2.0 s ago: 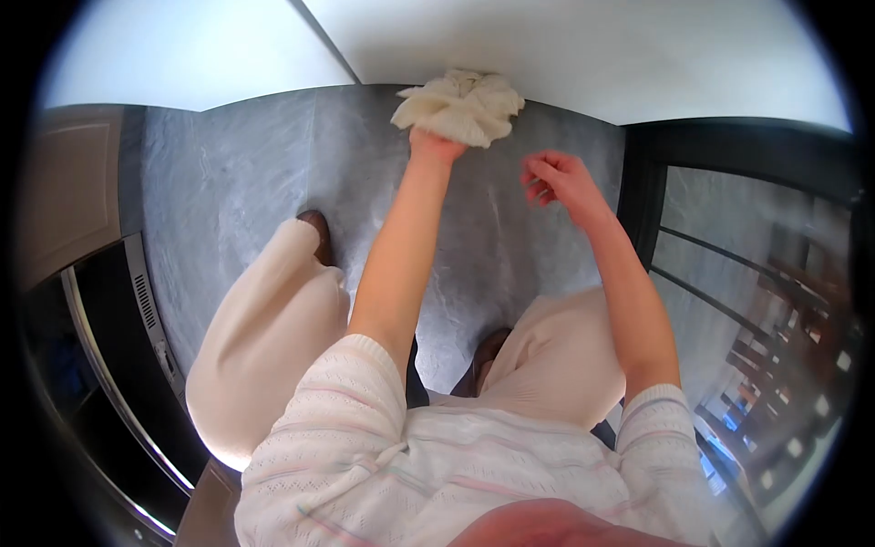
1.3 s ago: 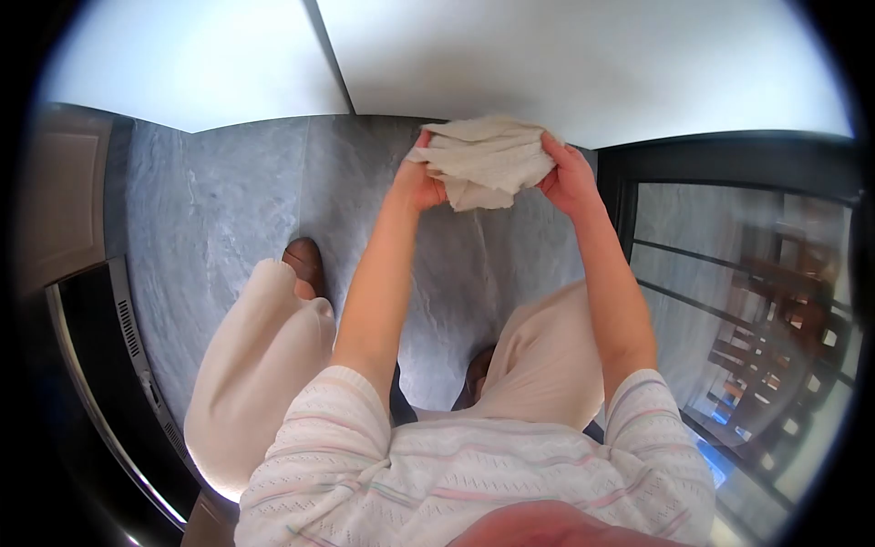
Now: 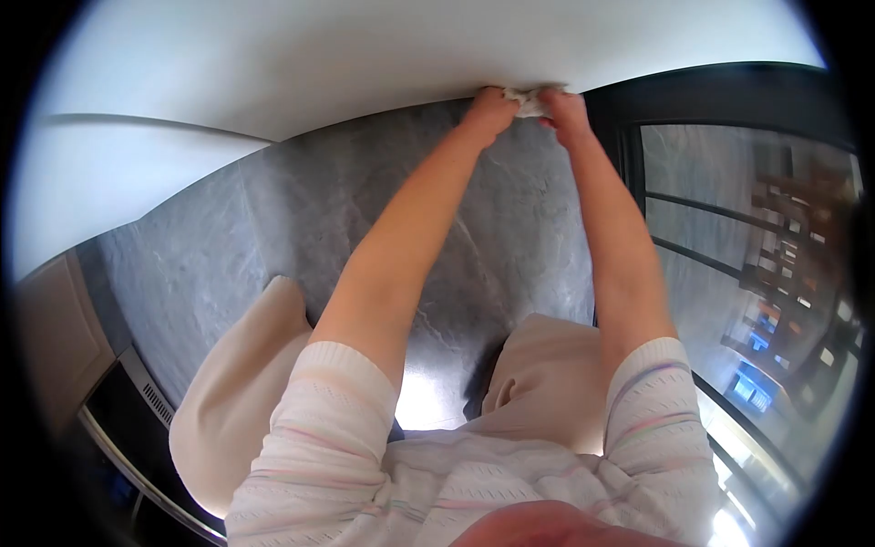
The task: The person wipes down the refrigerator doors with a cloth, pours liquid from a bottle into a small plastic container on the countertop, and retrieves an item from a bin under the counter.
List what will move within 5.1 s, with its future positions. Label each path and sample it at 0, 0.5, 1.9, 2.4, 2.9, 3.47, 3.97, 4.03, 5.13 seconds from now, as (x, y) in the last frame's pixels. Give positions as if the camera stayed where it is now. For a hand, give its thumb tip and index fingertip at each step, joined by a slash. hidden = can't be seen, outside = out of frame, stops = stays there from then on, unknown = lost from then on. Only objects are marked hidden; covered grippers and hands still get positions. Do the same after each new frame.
off-white cleaning cloth: (529, 100) (628, 40) hidden hidden hidden hidden hidden hidden hidden
left hand: (522, 102)/(520, 94) (595, 29)/(580, 29) unknown
right hand: (540, 93)/(540, 91) (678, 27)/(638, 25) unknown

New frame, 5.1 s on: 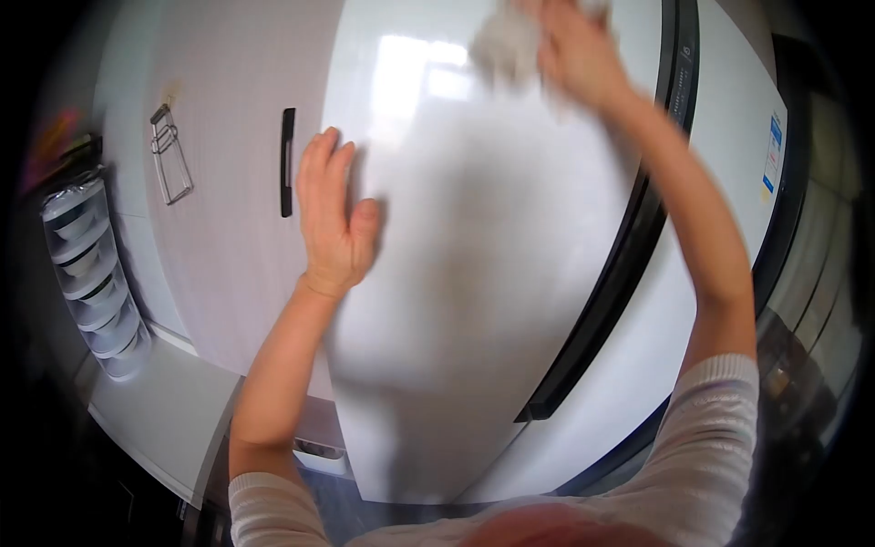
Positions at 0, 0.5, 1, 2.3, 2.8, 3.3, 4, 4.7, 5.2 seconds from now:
off-white cleaning cloth: (526, 48) (483, 292) hidden hidden (392, 268) hidden hidden hidden (572, 313)
right hand: (538, 47)/(526, 1) (472, 290)/(457, 271) unknown

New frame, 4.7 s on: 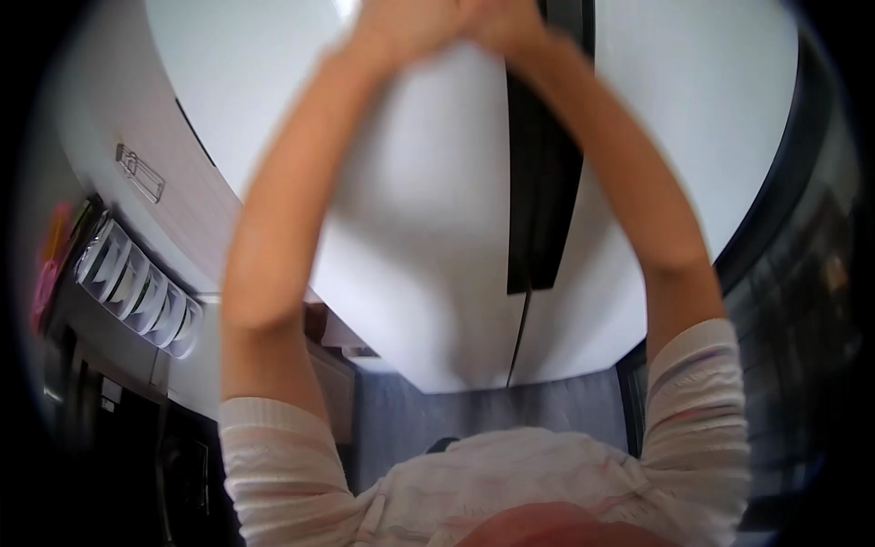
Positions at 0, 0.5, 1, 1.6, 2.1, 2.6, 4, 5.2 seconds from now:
off-white cleaning cloth: hidden (499, 152) (497, 278) (523, 385) (464, 362) (328, 151) outside (473, 253)

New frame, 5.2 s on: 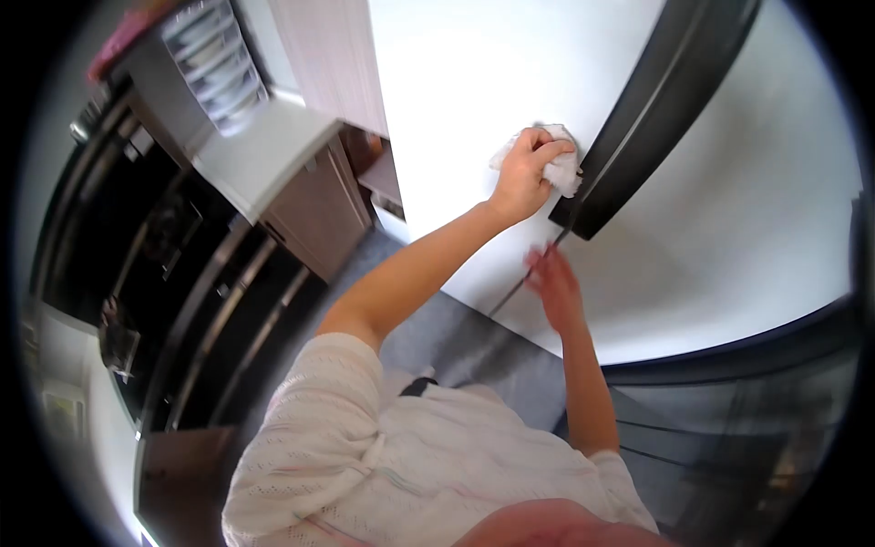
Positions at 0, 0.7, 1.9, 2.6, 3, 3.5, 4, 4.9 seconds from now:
off-white cleaning cloth: (550, 157) outside (411, 257) (474, 306) (417, 278) (487, 311) (503, 285) (434, 248)
left hand: (549, 179)/(568, 157) (435, 275)/(443, 257) (421, 338)/(417, 331) (421, 343)/(417, 337) (422, 345)/(420, 341) (423, 351)/(421, 346) (402, 355)/(403, 351) (405, 349)/(405, 344)
right hand: (555, 261)/(543, 248) outside (418, 271)/(413, 268) (478, 315)/(475, 313) (427, 290)/(425, 287) (497, 317)/(492, 315) (512, 298)/(509, 297) (446, 253)/(438, 251)

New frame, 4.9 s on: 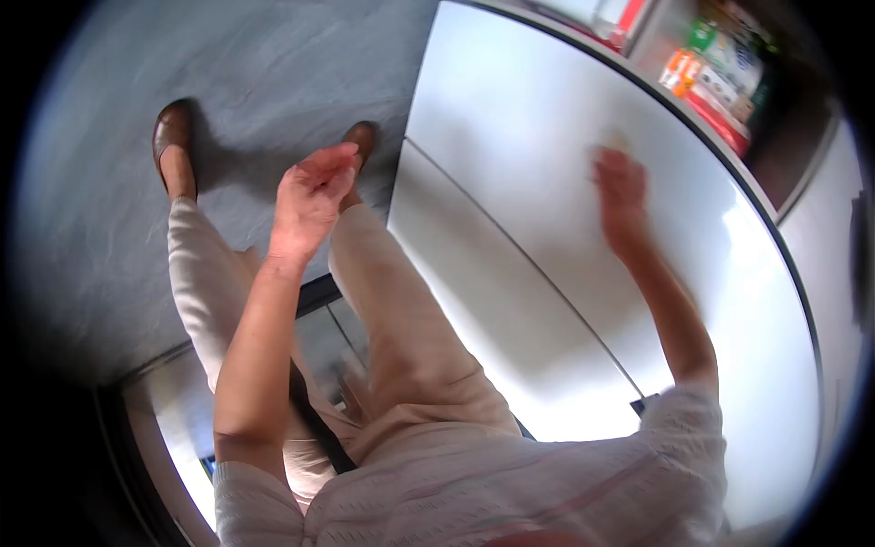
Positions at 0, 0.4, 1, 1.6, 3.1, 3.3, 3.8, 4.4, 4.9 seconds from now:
off-white cleaning cloth: (614, 150) (767, 245) (443, 61) (512, 185) (722, 435) (696, 378) (576, 321) (582, 527) hidden
left hand: (351, 172)/(355, 150) (353, 156)/(357, 138) (330, 195)/(335, 181) (333, 173)/(338, 158) (473, 457)/(458, 400) (436, 506)/(419, 455) (359, 542)/(337, 518) outside unknown
right hand: (611, 189)/(609, 164) (736, 226)/(759, 212) (438, 89)/(431, 70) (503, 210)/(500, 191) (712, 429)/(729, 429) (675, 386)/(692, 380) (590, 322)/(582, 301) (622, 496)/(618, 499) unknown

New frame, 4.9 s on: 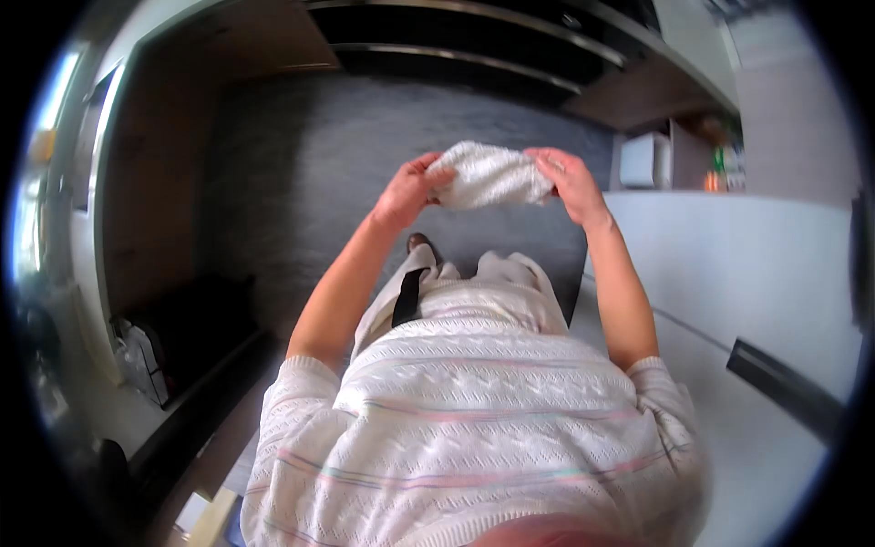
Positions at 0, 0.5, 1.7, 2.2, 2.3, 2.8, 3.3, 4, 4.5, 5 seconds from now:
off-white cleaning cloth: (489, 176) (325, 137) (133, 33) (113, 50) (110, 52) (100, 46) (122, 50) (108, 53) (98, 56) (83, 73)
left hand: (455, 171)/(463, 159) (311, 148)/(334, 122) (118, 46)/(124, 38) (102, 61)/(100, 78) (97, 68)/(95, 78) (94, 62)/(96, 59) (106, 67)/(108, 65) (111, 43)/(117, 34) (87, 58)/(87, 60) unknown
right hand: (540, 164)/(527, 159) (339, 122)/(329, 108) (149, 4)/outside (121, 26)/(120, 28) (112, 34)/(113, 36) (101, 36)/(100, 39) (124, 33)/(131, 28) (113, 36)/(111, 38) (110, 42)/(110, 42) (91, 60)/(91, 68)

